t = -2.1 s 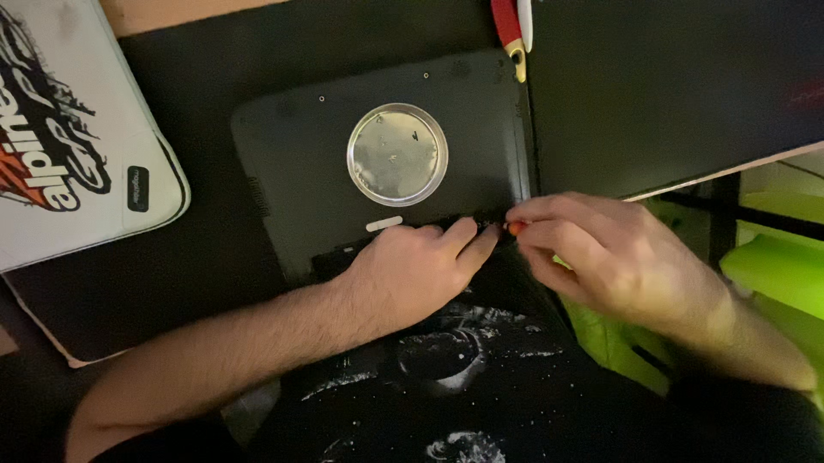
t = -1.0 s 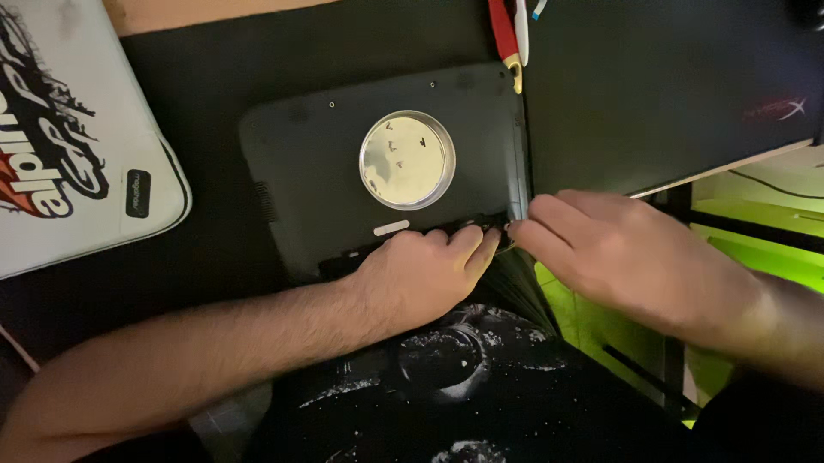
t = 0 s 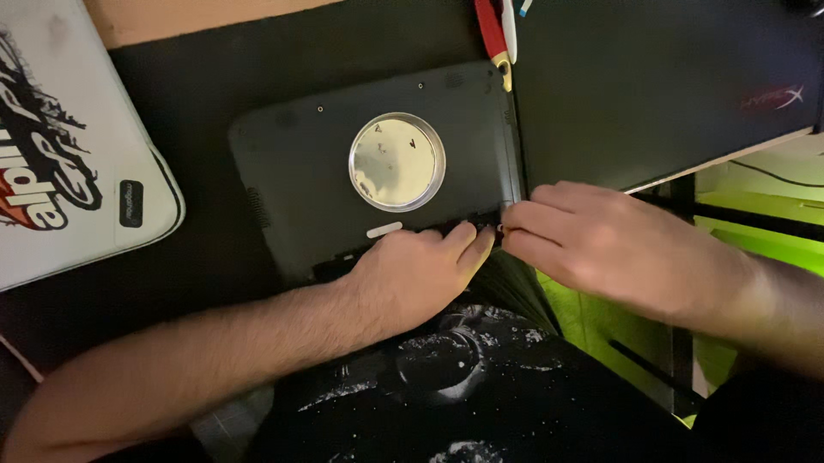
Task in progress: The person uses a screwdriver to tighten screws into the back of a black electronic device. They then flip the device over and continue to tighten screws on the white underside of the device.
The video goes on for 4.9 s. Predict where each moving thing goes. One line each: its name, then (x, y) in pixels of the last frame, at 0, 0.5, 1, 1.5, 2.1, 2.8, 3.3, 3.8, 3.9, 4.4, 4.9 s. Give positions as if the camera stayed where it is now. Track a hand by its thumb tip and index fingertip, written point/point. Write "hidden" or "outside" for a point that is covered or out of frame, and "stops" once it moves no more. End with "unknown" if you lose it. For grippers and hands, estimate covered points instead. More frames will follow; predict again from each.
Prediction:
left hand: (447, 254)/(485, 228) (447, 257)/(484, 232) (449, 257)/(485, 232) (453, 262)/(472, 251) (442, 257)/(488, 225) (445, 260)/(490, 221) (440, 252)/(477, 237) (441, 260)/(471, 237) (433, 272)/(459, 236) (379, 287)/(419, 249) (406, 294)/(463, 247)
right hand: (539, 242)/(517, 246) (520, 232)/(543, 242) (539, 245)/(533, 254) (524, 260)/(500, 255) (541, 239)/(508, 243) (537, 242)/(501, 242) (534, 238)/(494, 242) (557, 234)/(539, 249) (539, 245)/(541, 248) (524, 238)/(537, 253) (577, 228)/(542, 245)

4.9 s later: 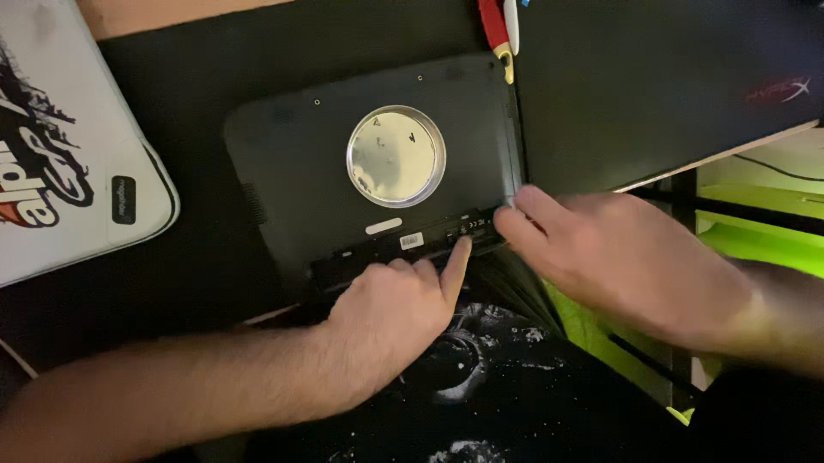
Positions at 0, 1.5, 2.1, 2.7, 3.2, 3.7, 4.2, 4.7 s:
black netbook: (379, 174) (385, 169) (386, 171) (386, 171) (385, 171) (391, 175) (401, 188) (401, 188)
orange screwdriver: hidden hidden hidden hidden hidden hidden (573, 180) (621, 77)
round metal screw tin: (395, 156) (395, 156) (395, 156) (395, 156) (395, 156) (395, 156) (427, 166) (402, 8)
left hand: (406, 291)/(464, 244) (400, 288)/(459, 241) (409, 283)/(460, 240) (404, 287)/(458, 240) (408, 282)/(458, 240) (407, 289)/(464, 245) (444, 227)/(420, 94) (420, 57)/outside
right hand: (581, 224)/(545, 241) (561, 230)/(545, 244) (559, 237)/(538, 244) (553, 232)/(538, 250) (561, 234)/(536, 241) (561, 234)/(550, 250) (552, 190)/(553, 173) (591, 82)/(596, 66)

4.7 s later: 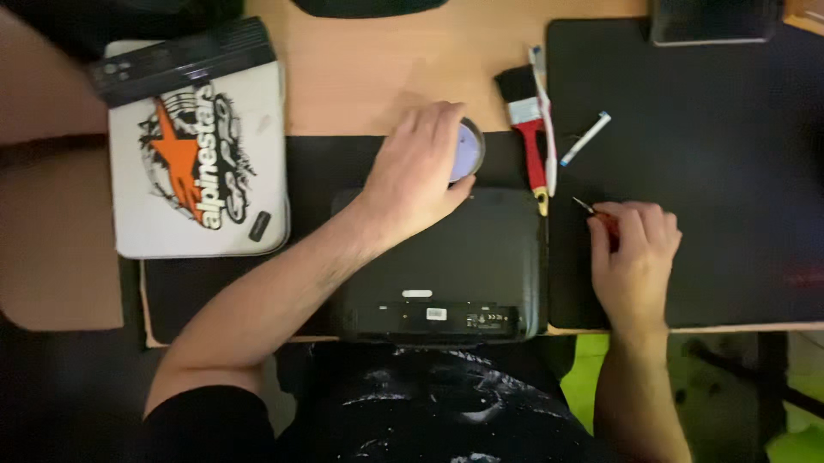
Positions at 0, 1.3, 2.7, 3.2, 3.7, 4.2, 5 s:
round metal screw tin: (460, 150) (438, 154) stops
black laptop battery: (184, 62) (212, 93) (413, 348) (422, 317) (423, 317) (420, 317) (426, 322)
left hand: (468, 179)/(461, 109) (236, 121)/(197, 73) (351, 354)/(343, 334) (357, 318)/(349, 307) (359, 305)/(351, 299) (379, 331)/(382, 319) (404, 348)/(397, 292)
right hand: (597, 221)/(601, 211) (613, 251)/(621, 255) (492, 355)/(505, 360) (501, 321)/(503, 302) (495, 326)/(494, 304) (463, 343)/(457, 323) (485, 324)/(472, 312)

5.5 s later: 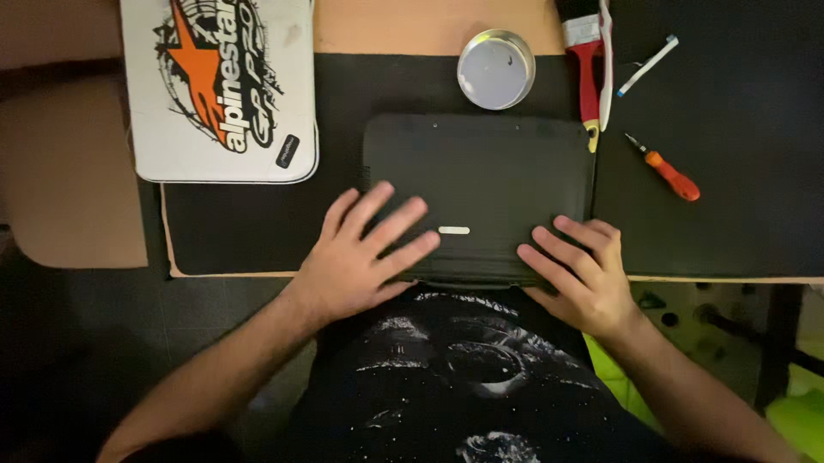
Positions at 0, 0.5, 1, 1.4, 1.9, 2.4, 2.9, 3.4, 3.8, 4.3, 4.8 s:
black netbook: (476, 199) (478, 226) (446, 207) (410, 225) (475, 202) (518, 187) (522, 165) (547, 224) stops
white netbook: (219, 75) (219, 75) (219, 75) (219, 75) (219, 75) (219, 75) (219, 75) (275, 78) (294, 111) (338, 158) (395, 201)
round metal screw tin: (496, 69) (496, 69) (496, 69) (502, 62) (624, 21) (660, 51) stops
red-handled paintbrush: (585, 62) (585, 62) (585, 62) (585, 62) outside (702, 65) stops
white and purple toothbrush: (608, 58) (608, 58) (608, 58) (608, 58) outside (723, 68) stops
left hand: (415, 278)/(441, 239) (386, 288)/(393, 253) (343, 177)/(334, 149) (325, 178)/(323, 166) (429, 147)/(392, 96) (454, 132)/(419, 76) (429, 131)/(403, 87) (253, 111)/(155, 62) (235, 185)/(257, 173) (200, 213)/(155, 166) (255, 230)/(236, 188)
right hand: (519, 274)/(516, 254) (561, 314)/(547, 287) (607, 95)/(559, 93) (481, 108)/(471, 58) (596, 69)/(588, 16) (523, 107)/(517, 42) (342, 54)/(327, 19) outside (390, 8)/outside (494, 100)/(491, 47) (561, 139)/(536, 95)

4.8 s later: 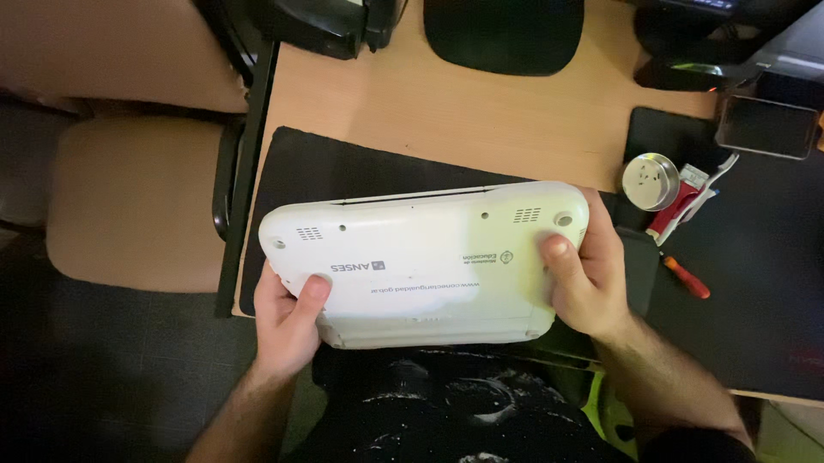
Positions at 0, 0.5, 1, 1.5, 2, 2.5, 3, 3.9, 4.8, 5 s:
black netbook: (624, 289) (624, 289) (500, 205) (513, 205) (513, 204) (514, 204) (464, 183) (284, 213) stops
white netbook: (427, 266) (465, 276) (523, 291) (519, 291) (528, 279) (521, 296) (460, 275) (498, 253) (444, 253) (434, 257)
left hand: (320, 279)/(310, 246) (370, 274)/(355, 232) (430, 294)/(418, 277) (443, 294)/(425, 271) (444, 266)/(429, 235) (443, 276)/(435, 242) (373, 261)/(360, 228) (451, 230)/(418, 178) (486, 162)/(443, 165) (477, 172)/(431, 168)
right hand: (557, 228)/(540, 197) (581, 220)/(568, 203) (639, 261)/(623, 231) (634, 256)/(622, 232) (611, 263)/(624, 233) (612, 280)/(634, 238) (541, 255)/(564, 212) (592, 252)/(607, 218) (492, 318)/(514, 260) (485, 317)/(505, 264)

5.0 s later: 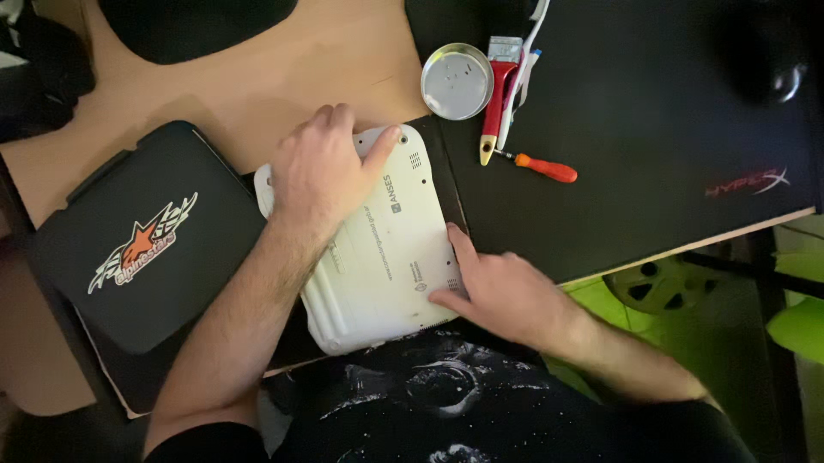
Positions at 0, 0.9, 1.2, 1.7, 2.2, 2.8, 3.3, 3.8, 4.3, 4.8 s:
orange screwdriver: (541, 166) (541, 166) (541, 166) (531, 185) (446, 185) (439, 196) (436, 203) (433, 199) (442, 188) (441, 191)
round metal screw tin: (457, 81) (396, 221) (391, 232) (385, 230) (385, 235) (390, 239) (389, 238) (385, 233) stops
left hand: (399, 132)/(346, 135) (428, 300)/(408, 180) (417, 279)/(411, 192) (425, 278)/(390, 204) (419, 288)/(392, 203) (421, 303)/(399, 213) (422, 301)/(392, 210) (418, 281)/(390, 207) (397, 227)/(391, 221) (393, 225)/(385, 224)
right hand: (438, 296)/(453, 231) (437, 261)/(434, 258) (493, 205)/(498, 179) (545, 192)/(547, 177) (455, 209)/(457, 178) (440, 213)/(447, 192) (434, 220)/(439, 200) (428, 215)/(433, 193) (446, 204)/(455, 182) (446, 208)/(453, 183)

